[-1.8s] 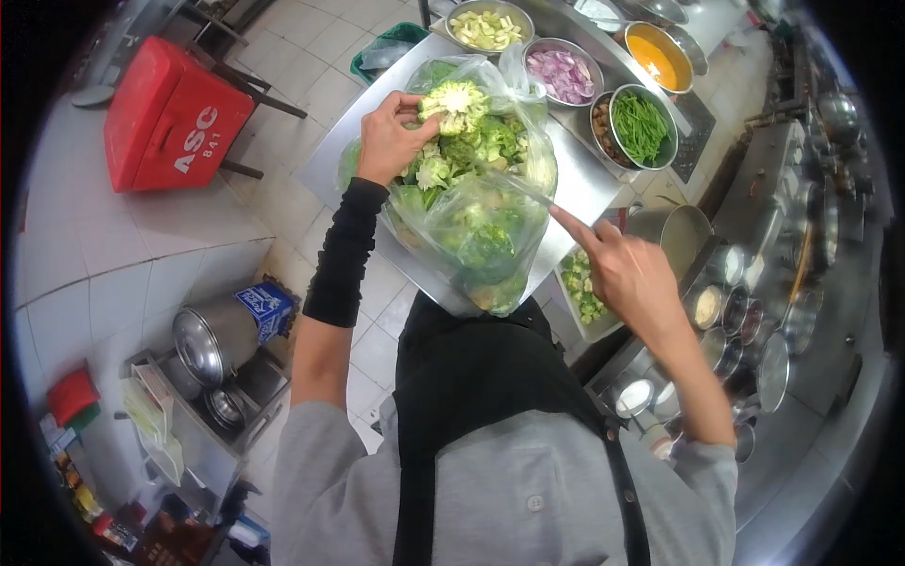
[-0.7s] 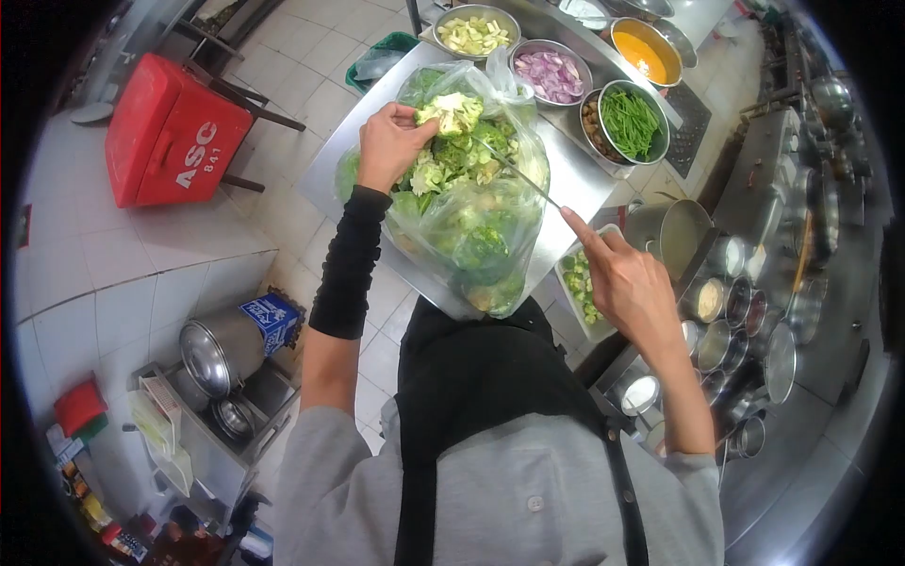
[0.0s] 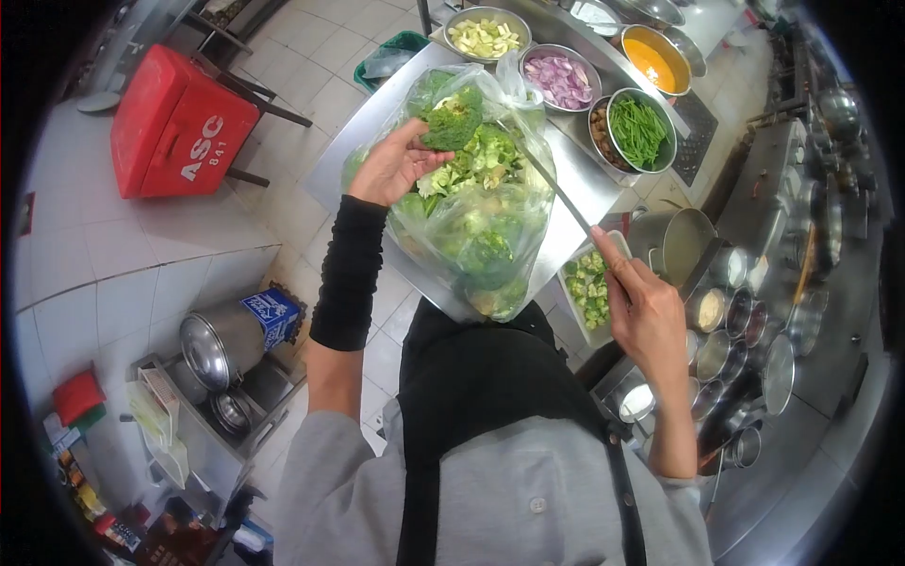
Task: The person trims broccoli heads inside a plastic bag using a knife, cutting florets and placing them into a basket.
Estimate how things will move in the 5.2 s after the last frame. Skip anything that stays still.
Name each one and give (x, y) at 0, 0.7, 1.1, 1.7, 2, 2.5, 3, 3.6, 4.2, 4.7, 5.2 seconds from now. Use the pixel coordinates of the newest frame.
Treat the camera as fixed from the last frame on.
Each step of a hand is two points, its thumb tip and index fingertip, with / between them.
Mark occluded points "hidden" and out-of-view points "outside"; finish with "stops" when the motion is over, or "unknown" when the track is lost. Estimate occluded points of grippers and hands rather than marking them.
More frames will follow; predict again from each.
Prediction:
large kitchen knife: (563, 198) (558, 216) (543, 239) (529, 207) (527, 199) (543, 208) (556, 214) (580, 200) (562, 235) (522, 197) (519, 178)
trimmed broccoli piece: (450, 120) (440, 127) (443, 154) (441, 149) (437, 141) (440, 143) (438, 141) (417, 143) (434, 154) (471, 154) (453, 139)
left hand: (424, 124)/(433, 131) (426, 141)/(418, 147) (437, 163)/(416, 145) (437, 158)/(415, 140) (426, 146)/(404, 129) (421, 146)/(402, 137) (417, 145)/(402, 143) (404, 165)/(384, 150) (423, 169)/(411, 163) (464, 174)/(450, 151) (443, 157)/(428, 142)
right hand: (615, 283)/(598, 226) (603, 295)/(584, 237) (598, 305)/(571, 251) (601, 280)/(560, 223) (600, 264)/(559, 211) (614, 273)/(572, 222) (623, 273)/(584, 225) (603, 266)/(593, 215) (589, 296)/(578, 246) (560, 277)/(549, 223) (555, 256)/(544, 197)

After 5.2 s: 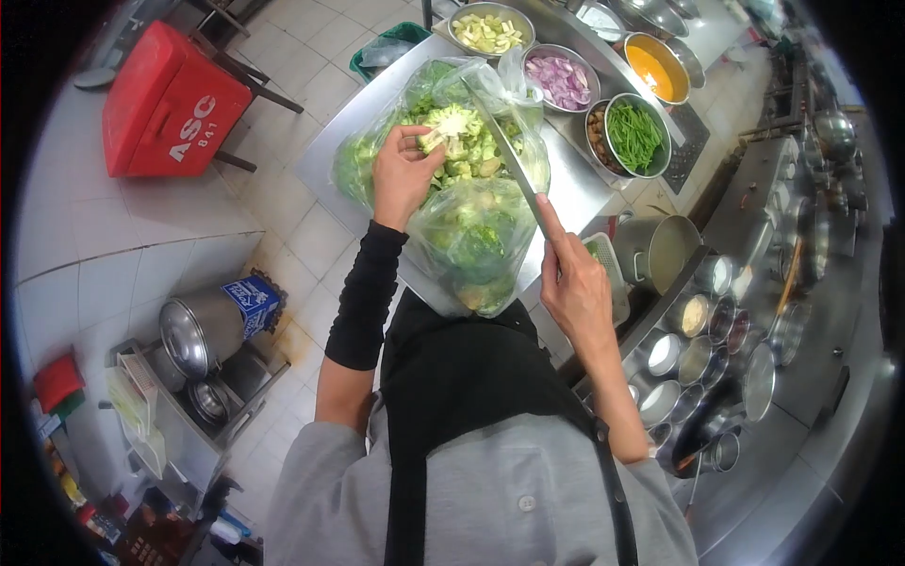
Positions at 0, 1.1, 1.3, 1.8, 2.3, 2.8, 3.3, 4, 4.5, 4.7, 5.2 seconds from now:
large kitchen knife: (518, 173) (481, 146) (484, 154) (499, 185) (528, 200) (531, 199) (518, 157) (494, 168) (500, 177) (507, 187) (514, 197)
trimmed broccoli piece: (451, 130) (434, 138) (438, 149) (425, 181) (433, 171) (460, 133) (457, 151) (420, 164) (411, 141) (429, 136) (440, 143)
left hand: (440, 148)/(426, 132) (417, 151)/(413, 142) (411, 164)/(410, 157) (413, 198)/(408, 162) (436, 186)/(416, 152) (468, 138)/(437, 125) (444, 152)/(431, 135) (416, 184)/(407, 138) (408, 158)/(399, 131) (429, 147)/(424, 120) (434, 156)/(433, 130)
right hand: (549, 253)/(542, 193) (523, 202)/(504, 150) (523, 213)/(510, 158) (532, 252)/(528, 193) (546, 279)/(560, 280) (554, 258)/(561, 256) (526, 207)/(531, 199) (514, 206)/(530, 205) (559, 250)/(528, 196) (574, 259)/(538, 203) (579, 275)/(542, 213)

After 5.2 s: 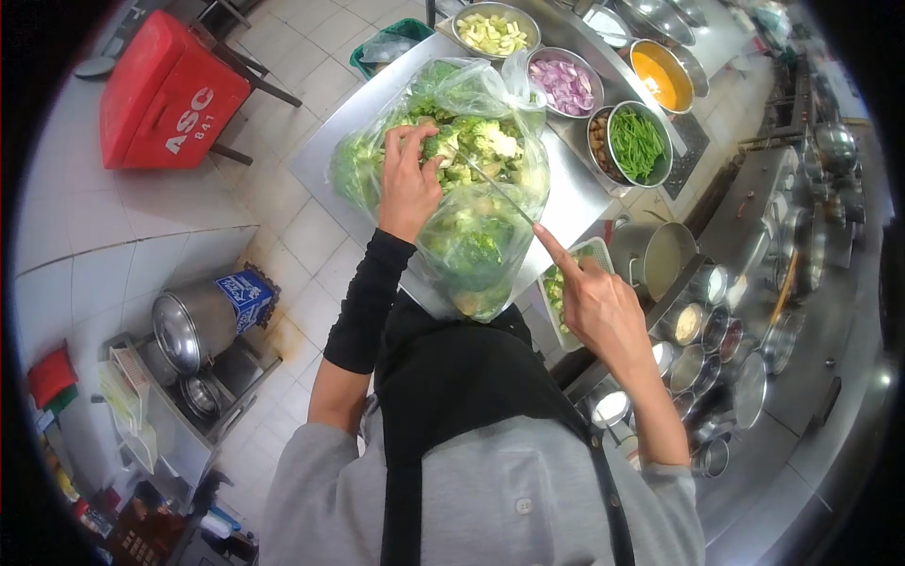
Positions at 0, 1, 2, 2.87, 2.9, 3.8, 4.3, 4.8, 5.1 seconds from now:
large kitchen knife: (515, 205) (504, 201) (490, 207) (683, 218) (698, 224) (646, 241) (558, 202) (604, 209) (550, 217)
trimmed broccoli piece: (440, 146) (421, 162) (426, 170) (444, 153) (461, 154) (511, 153) (485, 155) (493, 150) (468, 141)
left hand: (434, 159)/(434, 132) (409, 161)/(415, 132) (421, 186)/(432, 149) (446, 166)/(446, 132) (468, 175)/(470, 141) (505, 163)/(505, 130) (495, 172)/(504, 138) (484, 155)/(506, 126) (463, 145)/(472, 116)
right hand: (577, 286)/(543, 224) (571, 275)/(534, 210) (568, 261)/(517, 211) (691, 308)/(709, 261) (693, 312)/(714, 268) (636, 318)/(661, 278) (578, 280)/(583, 226) (605, 283)/(621, 239) (582, 293)/(572, 239)

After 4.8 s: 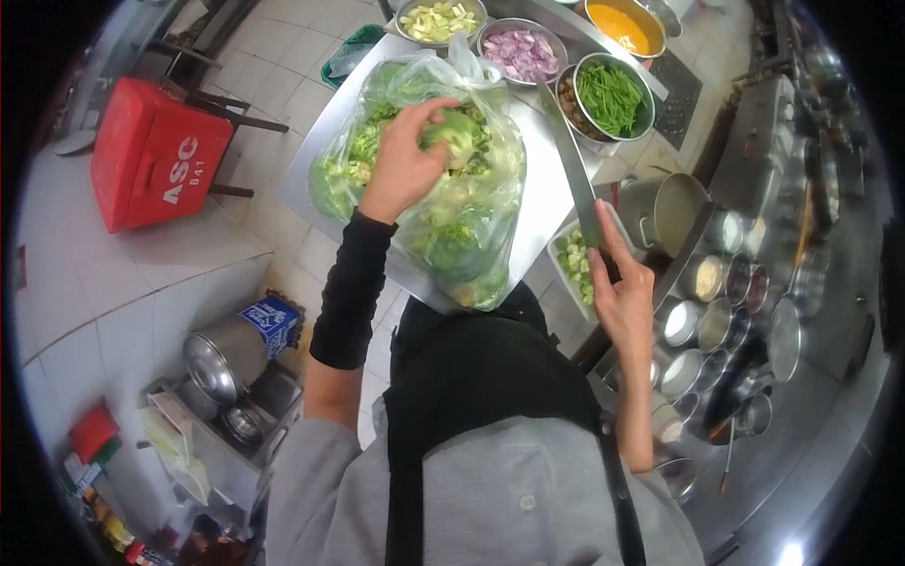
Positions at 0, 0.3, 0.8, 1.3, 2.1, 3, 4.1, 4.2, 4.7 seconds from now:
large kitchen knife: (575, 173) (520, 193) (507, 194) (500, 191) (477, 191) (574, 188) (516, 197) (515, 199) (496, 178)
trimmed broccoli piece: (450, 137) (425, 134) (421, 138) (404, 157) (402, 183) (441, 137) (436, 149) (436, 150) (424, 161)
left hand: (442, 145)/(457, 111) (421, 140)/(422, 109) (418, 151)/(437, 115) (406, 164)/(396, 140) (400, 193)/(383, 175) (438, 141)/(434, 133) (439, 147)/(420, 138) (443, 154)/(422, 139) (431, 164)/(419, 149)
right hand: (594, 252)/(599, 201) (571, 266)/(545, 211) (576, 264)/(534, 205) (575, 261)/(526, 197) (541, 263)/(499, 206) (586, 267)/(595, 216) (562, 272)/(541, 218) (562, 274)/(539, 219) (559, 260)/(525, 200)

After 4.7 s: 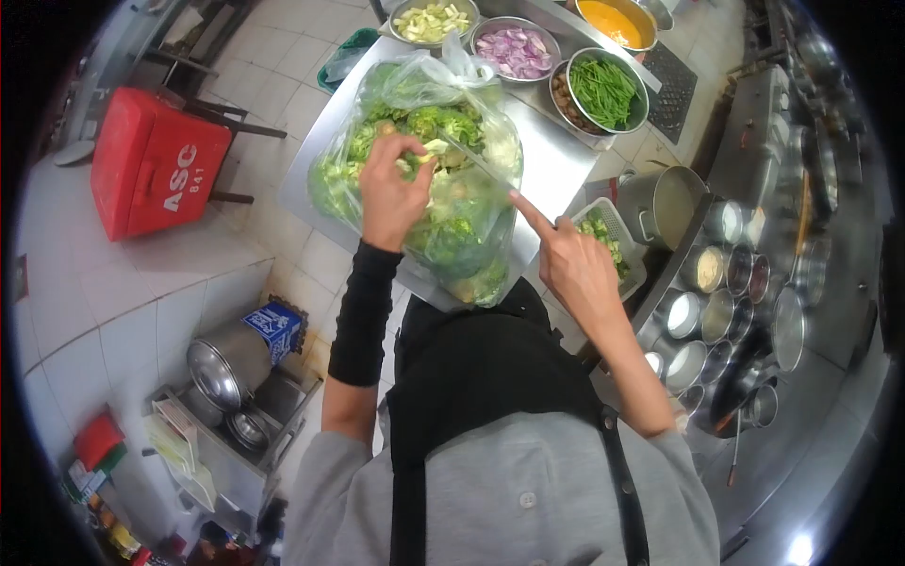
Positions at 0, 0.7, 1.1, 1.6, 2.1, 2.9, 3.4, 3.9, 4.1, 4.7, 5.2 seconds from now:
large kitchen knife: (492, 173) (746, 196) (675, 202) (481, 203) (525, 186) (548, 168) (560, 177) (577, 164) (578, 136) (540, 98) (475, 130)
trimmed broccoli piece: (421, 158) (615, 279) hidden hidden hidden hidden hidden hidden hidden hidden hidden
whole broccoli head with stalk: hidden (444, 136) (444, 136) (444, 136) (444, 136) (444, 136) (444, 136) (441, 134) (440, 131) (415, 136) (371, 159)
left hand: (428, 162)/(415, 147) (620, 265)/(615, 261) (587, 383)/(560, 367) (619, 405)/(606, 363) (602, 395)/(585, 351) (436, 143)/(422, 105) (455, 155)/(470, 139) (444, 153)/(454, 147) (428, 155)/(446, 141) (415, 145)/(411, 113) (387, 194)/(345, 160)
right hand: (558, 252)/(522, 193) (724, 266)/(756, 227) (662, 272)/(681, 232) (518, 262)/(507, 215) (546, 246)/(543, 200) (566, 235)/(568, 184) (573, 246)/(579, 198) (590, 236)/(598, 190) (595, 201)/(600, 155) (569, 151)/(565, 105) (523, 176)/(506, 135)

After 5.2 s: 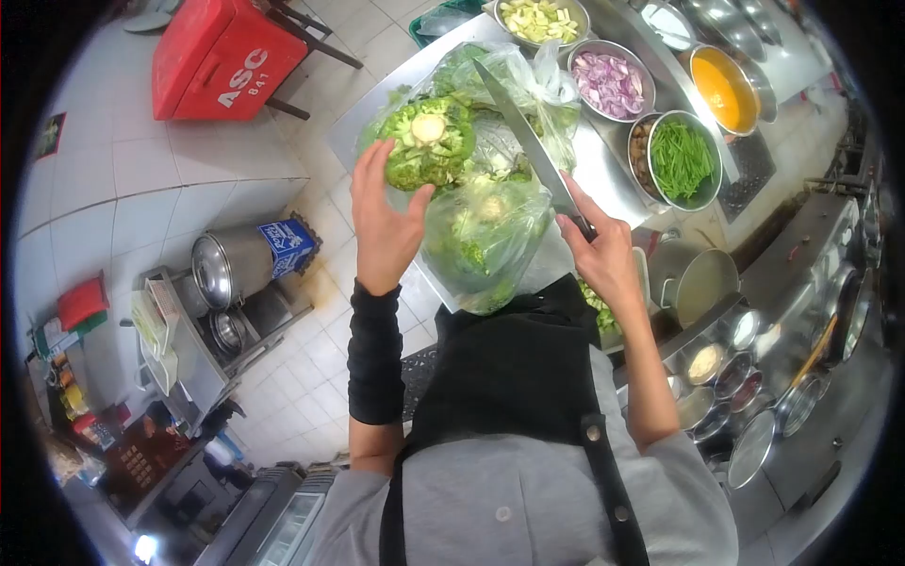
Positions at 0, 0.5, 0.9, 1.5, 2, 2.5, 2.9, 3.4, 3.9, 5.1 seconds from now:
large kitchen knife: (537, 156) (539, 161) (563, 151) (585, 140) (588, 156) (574, 165) (557, 182) (528, 220) (505, 200) (574, 204)
whole broccoli head with stalk: (426, 141) (430, 143) (430, 143) (430, 143) (430, 143) (431, 140) (433, 140) (447, 135) (446, 135) (440, 139)
left hand: (426, 187)/(396, 140) (393, 149)/(378, 119) (419, 76)/(412, 73) (440, 77)/(444, 65) (401, 173)/(376, 143) (400, 159)/(379, 129) (410, 155)/(387, 121) (439, 161)/(422, 135) (442, 165)/(424, 145) (433, 158)/(403, 136)
right hand: (564, 220)/(566, 174) (566, 224)/(566, 176) (587, 231)/(595, 180) (590, 219)/(605, 175) (594, 234)/(608, 188) (583, 247)/(599, 197) (573, 261)/(586, 201) (583, 303)/(564, 244) (571, 290)/(542, 218) (599, 284)/(606, 224)

